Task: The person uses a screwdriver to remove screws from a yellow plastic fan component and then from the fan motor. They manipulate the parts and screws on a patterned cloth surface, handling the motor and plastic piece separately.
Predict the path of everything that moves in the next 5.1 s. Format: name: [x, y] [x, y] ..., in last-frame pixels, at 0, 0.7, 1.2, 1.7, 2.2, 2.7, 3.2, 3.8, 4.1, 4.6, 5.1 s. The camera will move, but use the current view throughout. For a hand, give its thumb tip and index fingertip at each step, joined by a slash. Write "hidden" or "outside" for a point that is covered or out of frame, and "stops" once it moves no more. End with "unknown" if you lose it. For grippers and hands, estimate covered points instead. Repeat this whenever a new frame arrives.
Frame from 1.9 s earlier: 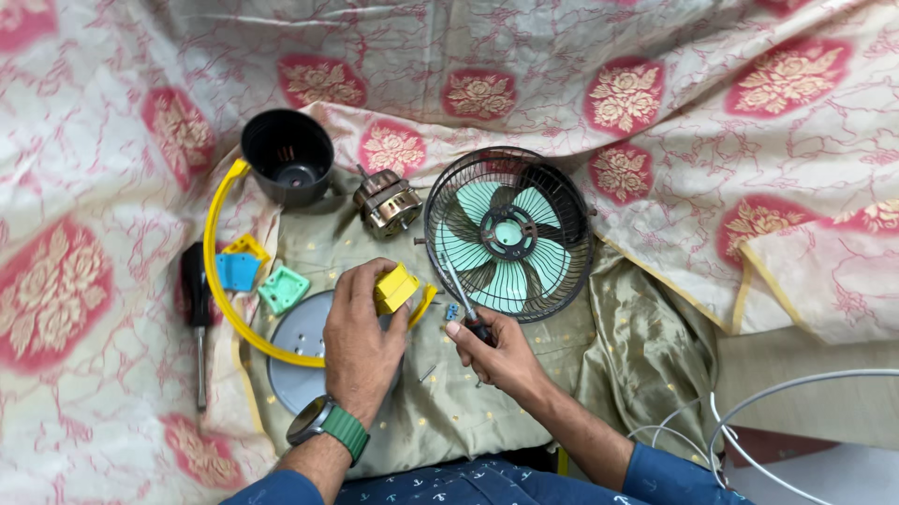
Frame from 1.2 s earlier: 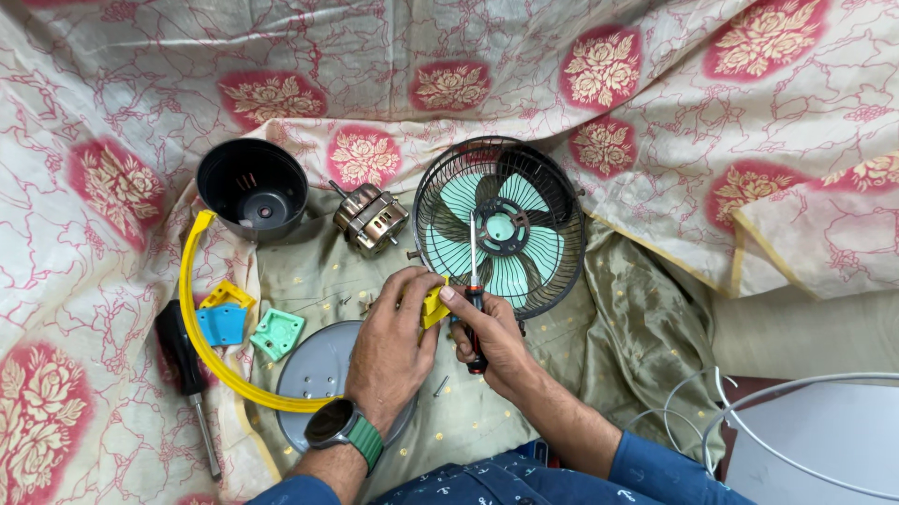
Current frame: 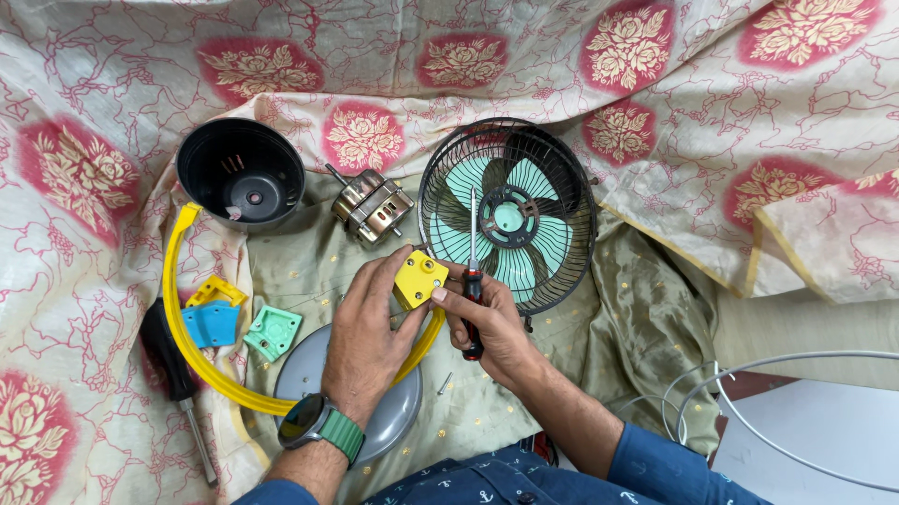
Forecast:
yellow plastic hinge bracket: [420, 279] [429, 275] [428, 287] [427, 288] [405, 296] [373, 304] [350, 317] [357, 312] [359, 319] [366, 322] [382, 306]
screwdriver with red and black handle: [473, 279] [478, 279] [481, 291] [483, 294] [483, 301] [489, 301] [484, 285] [507, 289] [522, 302] [521, 330] [492, 351]
left hand: [426, 307]/[409, 245] [419, 288]/[388, 240] [415, 292]/[412, 263] [415, 296]/[407, 273] [392, 297]/[387, 274] [357, 298]/[358, 278] [329, 309]/[336, 287] [344, 309]/[338, 294] [344, 316]/[334, 300] [352, 319]/[341, 301] [372, 306]/[361, 288]
right hand: [439, 294]/[432, 266] [441, 300]/[441, 262] [440, 315]/[441, 274] [442, 317]/[443, 276] [443, 310]/[438, 285] [460, 297]/[465, 329] [455, 288]/[472, 321] [480, 296]/[472, 299] [495, 305]/[490, 318] [497, 334]/[499, 324] [499, 362]/[489, 344]

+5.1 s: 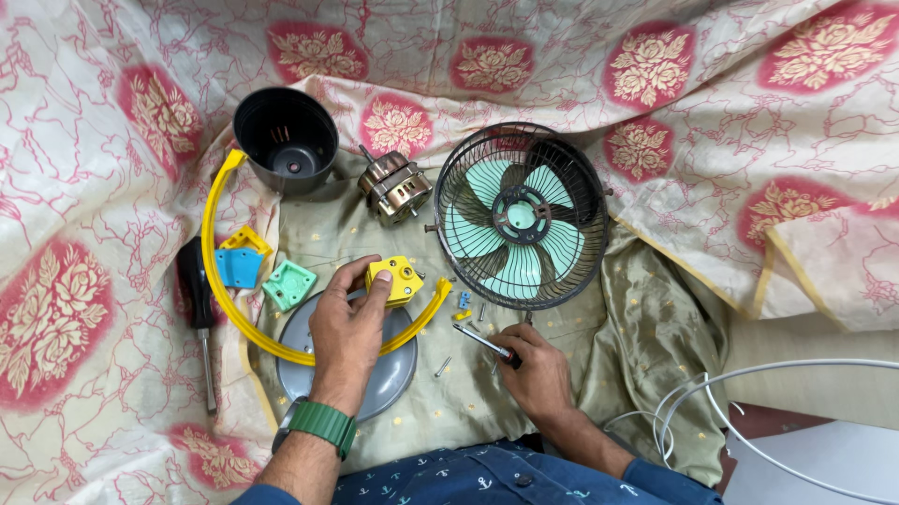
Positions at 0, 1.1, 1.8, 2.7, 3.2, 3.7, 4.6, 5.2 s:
yellow plastic hinge bracket: [395, 281] [401, 281] [408, 276] [418, 281] [428, 294] [438, 301] stops
screwdriver with red and black handle: [493, 346] [486, 333] [479, 327] [516, 284] [492, 281] [485, 286] stops
left hand: [385, 277]/[377, 262] [392, 277]/[386, 263] [400, 273]/[392, 256] [410, 271]/[416, 251] [425, 279]/[440, 257] [435, 285]/[449, 265] [443, 289]/[450, 264] [445, 291]/[450, 265]
right hand: [499, 359]/[491, 340] [500, 352]/[499, 334] [491, 350]/[500, 329] [484, 288]/[481, 280] [459, 289]/[455, 283] [456, 293]/[450, 287] [459, 296]/[452, 289] [459, 303]/[455, 296]

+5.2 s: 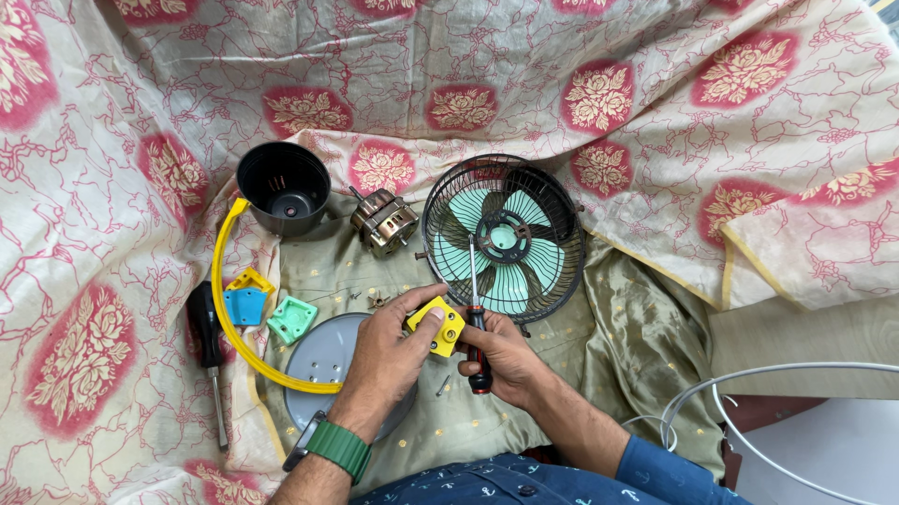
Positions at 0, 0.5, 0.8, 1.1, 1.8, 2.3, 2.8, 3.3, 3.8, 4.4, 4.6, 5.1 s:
yellow plastic hinge bracket: [438, 325] [439, 324] [440, 324] [442, 323] [444, 323] [447, 317] [452, 318] [448, 313] [449, 305] [445, 308] [443, 310] [437, 310]
left hand: [439, 312]/[442, 288] [438, 309]/[441, 287] [441, 310]/[443, 288] [443, 310]/[448, 286] [446, 309]/[451, 287] [449, 303]/[454, 281] [457, 306]/[460, 282] [480, 332]/[440, 283] [465, 329]/[441, 273] [466, 329]/[443, 278] [463, 333]/[443, 284] [461, 333]/[441, 293]
right hand: [455, 326]/[450, 320] [458, 325]/[453, 318] [457, 330]/[457, 323] [460, 327]/[459, 324] [466, 326]/[458, 321] stops

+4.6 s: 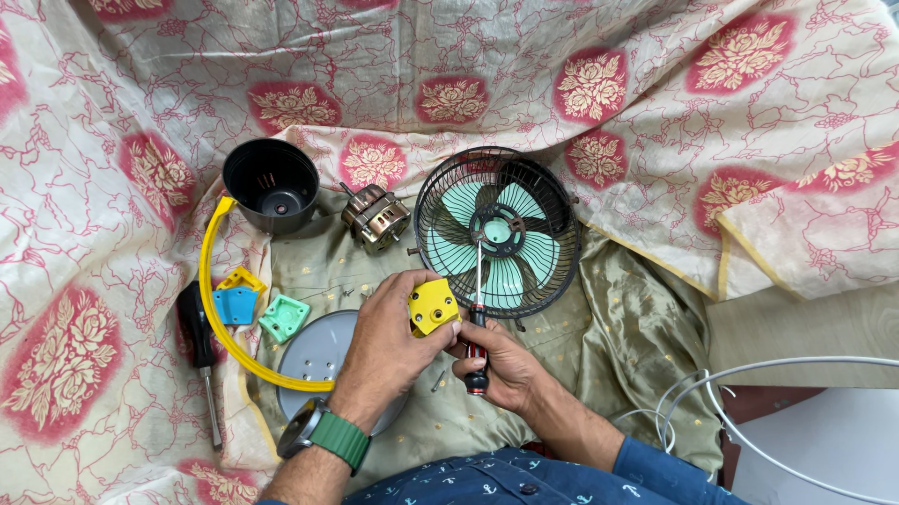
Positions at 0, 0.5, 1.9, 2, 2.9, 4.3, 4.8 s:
yellow plastic hinge bracket: [434, 304] [428, 305] [438, 312] [436, 311] [435, 304] [424, 303] [411, 307]
left hand: [454, 327]/[433, 279] [451, 328]/[431, 288] [459, 336]/[435, 274] [451, 336]/[434, 273] [440, 338]/[430, 261] [426, 331]/[418, 285] [420, 324]/[405, 288]
right hand: [459, 320]/[453, 316] [464, 318]/[453, 322] [464, 319]/[452, 330] [462, 318]/[451, 333] [451, 316]/[443, 329] [455, 313]/[436, 323] [444, 324]/[426, 325]

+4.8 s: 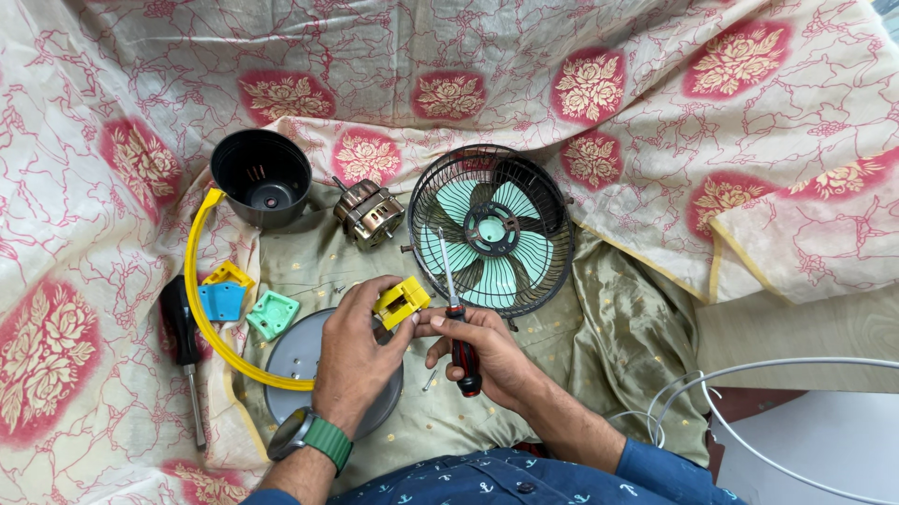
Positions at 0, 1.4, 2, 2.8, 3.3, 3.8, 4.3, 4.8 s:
yellow plastic hinge bracket: [402, 302] [339, 291] stops
screwdriver with red and black handle: [455, 311] [429, 321] stops
left hand: [410, 319]/[396, 282] [356, 294]/[328, 276] stops
right hand: [435, 320]/[416, 320] [441, 337]/[440, 315] [437, 337]/[436, 316] [436, 330]/[438, 332] stops

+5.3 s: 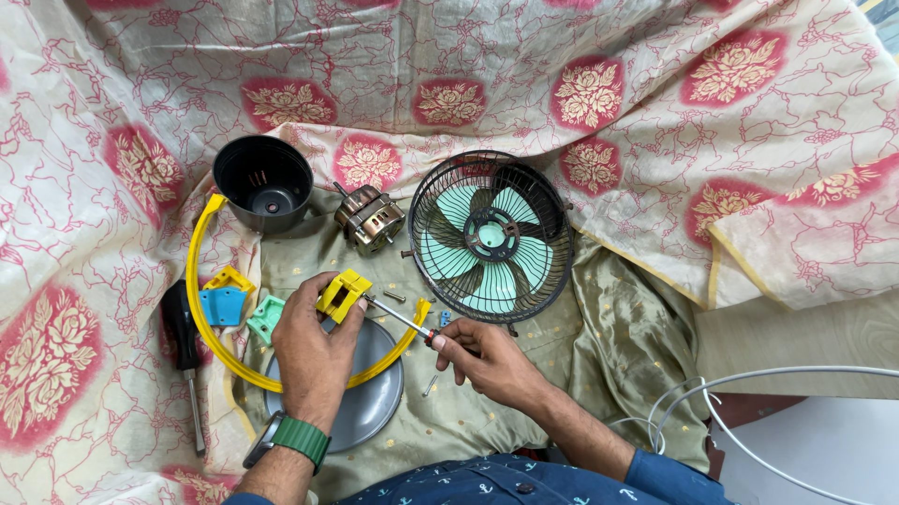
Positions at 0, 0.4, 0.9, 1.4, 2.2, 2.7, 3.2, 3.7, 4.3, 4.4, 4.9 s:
yellow plastic hinge bracket: [343, 295] [344, 295] [358, 296] [422, 305] [429, 308] [434, 318] [417, 346] [414, 359] [394, 350] [388, 350] [389, 359]
screwdriver with red and black handle: [426, 332] [426, 333] [451, 312] [474, 301] [479, 303] [481, 308] [487, 326] [474, 341] [505, 323] [515, 323] [522, 331]
left hand: [361, 303]/[335, 277] [362, 303]/[336, 277] [376, 307]/[349, 280] [427, 340]/[431, 294] [418, 318]/[400, 294] [424, 322]/[417, 302] [414, 341]/[404, 333] [416, 348]/[406, 342] [399, 340]/[380, 333] [397, 342]/[375, 334] [404, 353]/[377, 337]
right hand: [434, 343]/[436, 347] [435, 343]/[440, 349] [433, 341]/[447, 341] [451, 302]/[446, 321] [451, 318]/[443, 304] [451, 318]/[447, 312] [463, 330]/[456, 335] [473, 358]/[472, 336] [491, 339]/[490, 331] [496, 338]/[492, 330] [499, 345]/[492, 337]

